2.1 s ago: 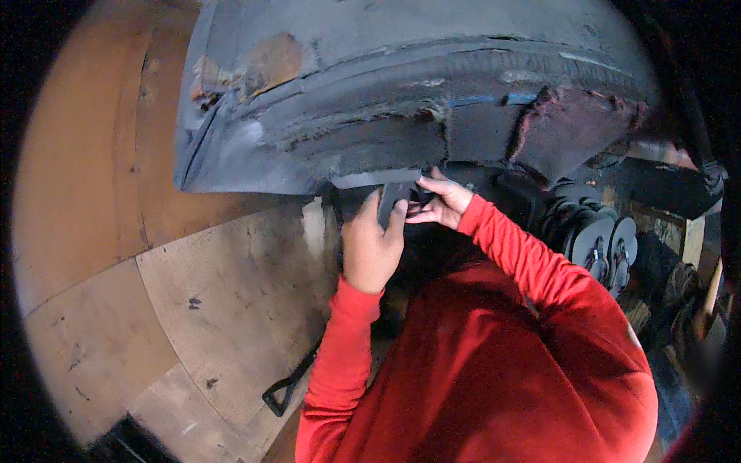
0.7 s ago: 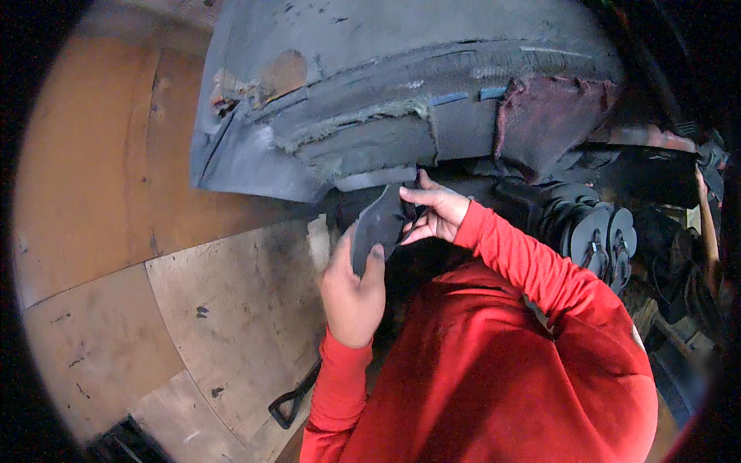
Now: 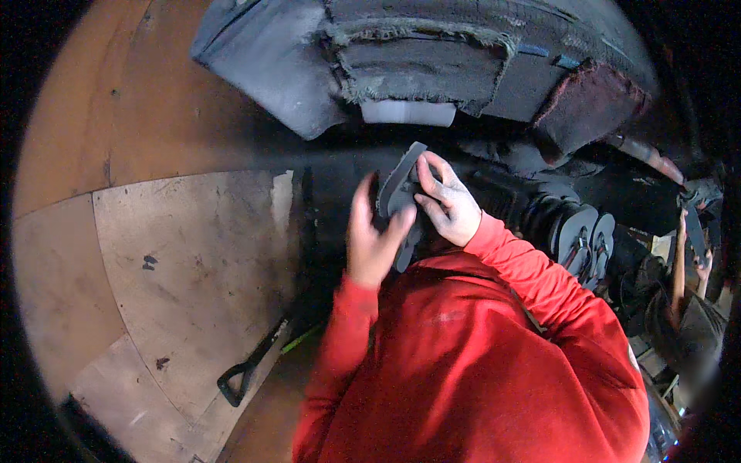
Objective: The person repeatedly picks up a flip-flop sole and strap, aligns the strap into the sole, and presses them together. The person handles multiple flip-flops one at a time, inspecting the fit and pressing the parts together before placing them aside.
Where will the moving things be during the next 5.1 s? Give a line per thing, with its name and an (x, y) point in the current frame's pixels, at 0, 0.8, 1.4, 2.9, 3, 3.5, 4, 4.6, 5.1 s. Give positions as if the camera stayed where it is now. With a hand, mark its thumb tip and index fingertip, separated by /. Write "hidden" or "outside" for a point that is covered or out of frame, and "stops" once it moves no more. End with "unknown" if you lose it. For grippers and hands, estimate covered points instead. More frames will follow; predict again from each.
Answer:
dark gray flip-flop: (402, 203) (400, 235) (412, 200) (403, 171) (397, 167) (438, 166) (344, 195) (449, 159) (350, 223)
left hand: (403, 214)/(383, 186) (407, 171)/(403, 146) (415, 196)/(408, 138) (411, 172)/(392, 145) (405, 157)/(384, 141) (386, 189)/(383, 166) (268, 310)/(251, 272) (401, 185)/(390, 151) (351, 314)/(327, 302)
right hand: (415, 207)/(411, 157) (405, 197)/(387, 156) (422, 226)/(416, 147) (402, 224)/(394, 170) (390, 231)/(384, 176) (427, 208)/(389, 186) (311, 300)/(269, 290) (501, 162)/(497, 156) (400, 165)/(382, 147)

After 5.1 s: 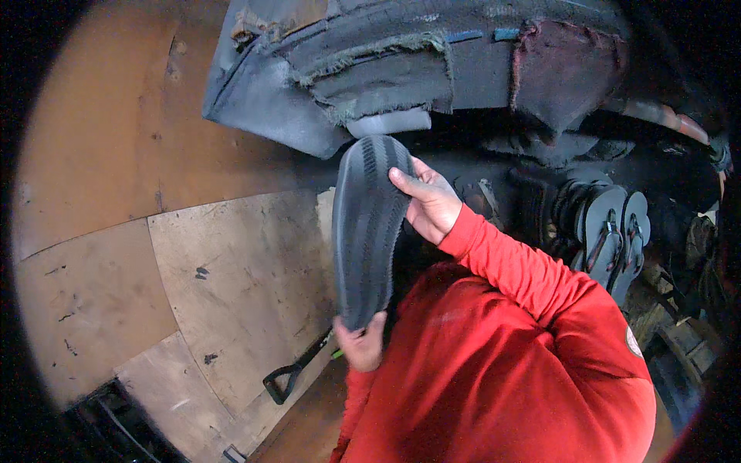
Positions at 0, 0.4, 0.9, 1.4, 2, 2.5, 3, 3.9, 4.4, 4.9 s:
dark gray flip-flop: (368, 228) (411, 216) (435, 165) (372, 232) (428, 205) (435, 165) (438, 209) (398, 173) (424, 158) (364, 195)
left hand: (381, 313)/(359, 303) (387, 169)/(405, 165) (410, 176)/(397, 155) (375, 308)/(346, 282) (405, 166)/(399, 152) (403, 164)/(400, 154) (354, 236)/(347, 201) (403, 148)/(395, 141) (386, 178)/(375, 161) (306, 252)/(289, 230)
right hand: (398, 171)/(383, 157) (422, 170)/(413, 171) (502, 154)/(479, 152) (410, 162)/(387, 163) (423, 157)/(408, 156) (436, 204)/(425, 161) (488, 198)/(450, 221) (396, 224)/(401, 168) (443, 188)/(402, 163) (380, 228)/(328, 223)

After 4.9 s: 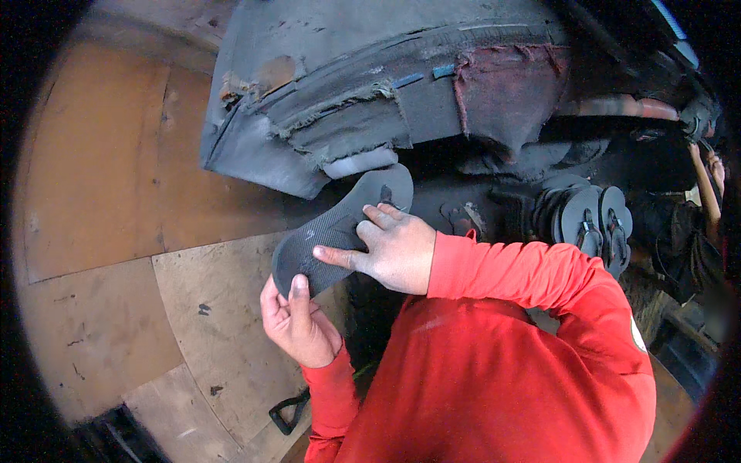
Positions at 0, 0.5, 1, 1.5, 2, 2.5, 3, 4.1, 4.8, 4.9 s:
dark gray flip-flop: (344, 228) (360, 167) (414, 133) (424, 208) (398, 240) (377, 268) (395, 233) (397, 200) (376, 265) (380, 260)
left hand: (297, 281)/(281, 262) (366, 280)/(342, 257) (399, 224)/(368, 216) (352, 216)/(353, 189) (387, 216)/(391, 207) (376, 220)/(366, 193) (394, 228)/(378, 185) (396, 224)/(381, 186) (375, 214)/(367, 196) (380, 198)/(375, 189)
right hand: (362, 256)/(315, 255) (416, 243)/(372, 232) (442, 192)/(442, 153) (485, 243)/(474, 207) (399, 270)/(384, 207) (379, 253)/(364, 199) (400, 249)/(384, 186) (415, 234)/(390, 194) (382, 254)/(364, 215) (382, 236)/(367, 204)

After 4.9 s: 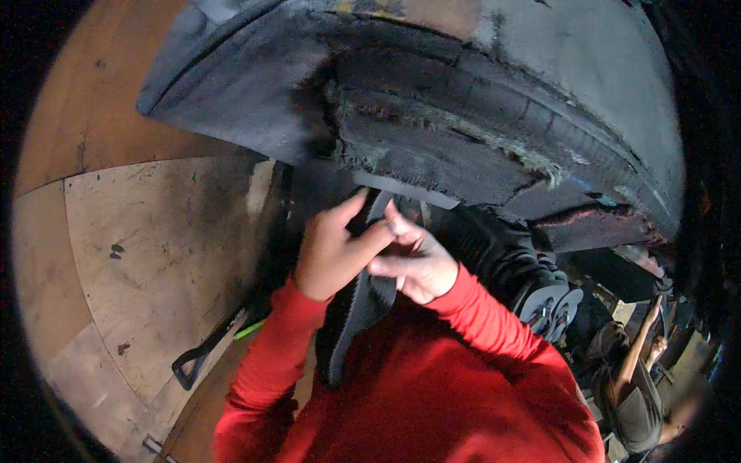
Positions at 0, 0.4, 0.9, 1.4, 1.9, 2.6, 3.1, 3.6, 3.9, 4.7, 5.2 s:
dark gray flip-flop: (359, 289) (390, 240) (395, 243) (390, 234) (404, 237) (396, 226) (384, 232) (404, 222) (402, 231) (396, 264) (503, 190)
left hand: (393, 219)/(383, 193) (394, 229)/(396, 178) (378, 283)/(374, 215) (409, 204)/(393, 188) (379, 266)/(365, 220) (390, 239)/(376, 204) (395, 238)/(383, 205) (388, 220)/(381, 194) (367, 256)/(357, 218) (293, 282)/(291, 240) (429, 299)/(427, 233)
right hand: (370, 260)/(366, 208) (389, 254)/(401, 191) (400, 269)/(377, 243) (375, 257)/(386, 206) (380, 266)/(357, 252) (377, 250)/(365, 230) (360, 280)/(358, 235) (389, 255)/(379, 219) (382, 263)/(356, 247) (363, 309)/(325, 301) (508, 252)/(510, 223)

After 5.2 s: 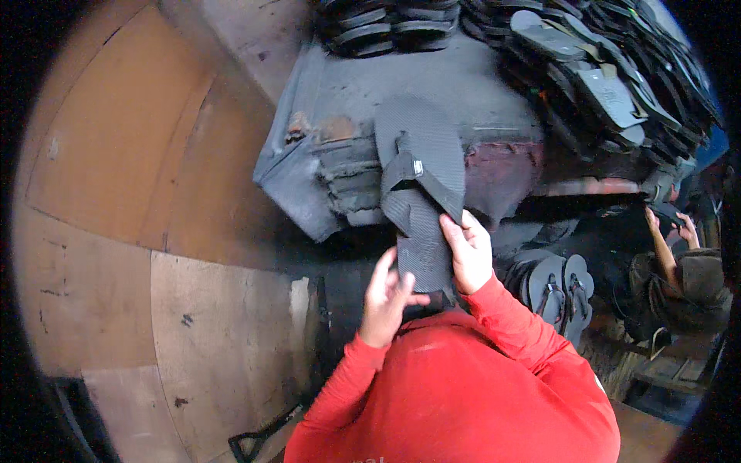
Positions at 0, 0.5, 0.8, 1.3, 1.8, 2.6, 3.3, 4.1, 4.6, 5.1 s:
dark gray flip-flop: (421, 194) (431, 155) (435, 131) stops
dark gray flip-flop: (621, 72) (621, 72) (624, 72) (501, 290) (423, 314) (387, 255) (387, 253) (373, 268) (367, 259) (370, 262)
left hand: (409, 270)/(399, 241) (437, 249)/(408, 208) (426, 198)/(413, 172) (415, 267)/(431, 253) (401, 300)/(405, 292) (383, 245)/(373, 240) (386, 252)/(371, 240) (381, 256)/(369, 238) (366, 270)/(352, 246) (372, 267)/(359, 245)
right hand: (443, 224)/(436, 209) (674, 118)/(657, 71) (669, 134)/(655, 95) (400, 346)/(408, 304) (403, 341)/(404, 279) (373, 286)/(376, 249) (386, 283)/(378, 258) (391, 248)/(389, 242) (385, 245)/(378, 240) (395, 247)/(403, 244)

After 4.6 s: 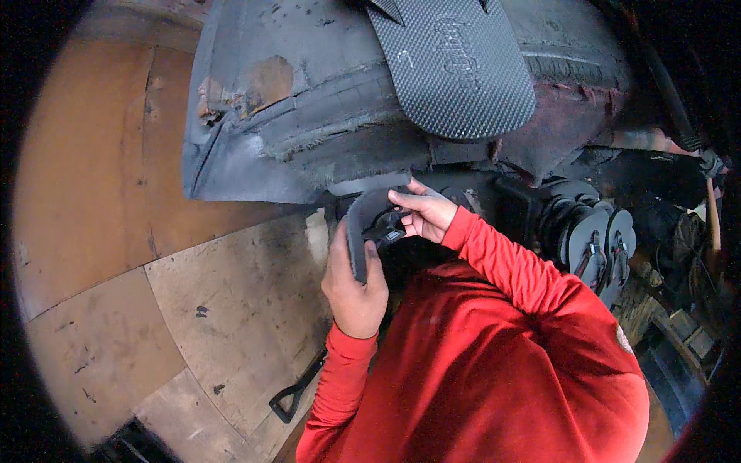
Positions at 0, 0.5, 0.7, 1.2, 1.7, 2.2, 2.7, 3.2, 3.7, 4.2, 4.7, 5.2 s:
dark gray flip-flop: (373, 215) (378, 216) (386, 215) (374, 215) (374, 291) (390, 211) (388, 218) (387, 218) (391, 268) (389, 263) (403, 213) (385, 221)
left hand: (368, 247)/(346, 219) (376, 243)/(356, 214) (384, 239)/(362, 209) (363, 244)/(350, 214) (377, 351)/(342, 317) (392, 211)/(376, 193) (359, 229)/(354, 213) (377, 246)/(357, 220) (390, 328)/(364, 310) (399, 220)/(392, 195) (409, 232)/(387, 194) (386, 215)/(375, 197)
right hand: (394, 192)/(386, 182) (407, 195)/(420, 178) (410, 191)/(413, 175) (400, 193)/(399, 177) (390, 253)/(395, 197) (409, 195)/(398, 190) (415, 190)/(430, 175) (400, 193)/(399, 178) (399, 266)/(398, 190) (395, 264)/(379, 220) (411, 227)/(395, 197) (391, 260)/(382, 213)

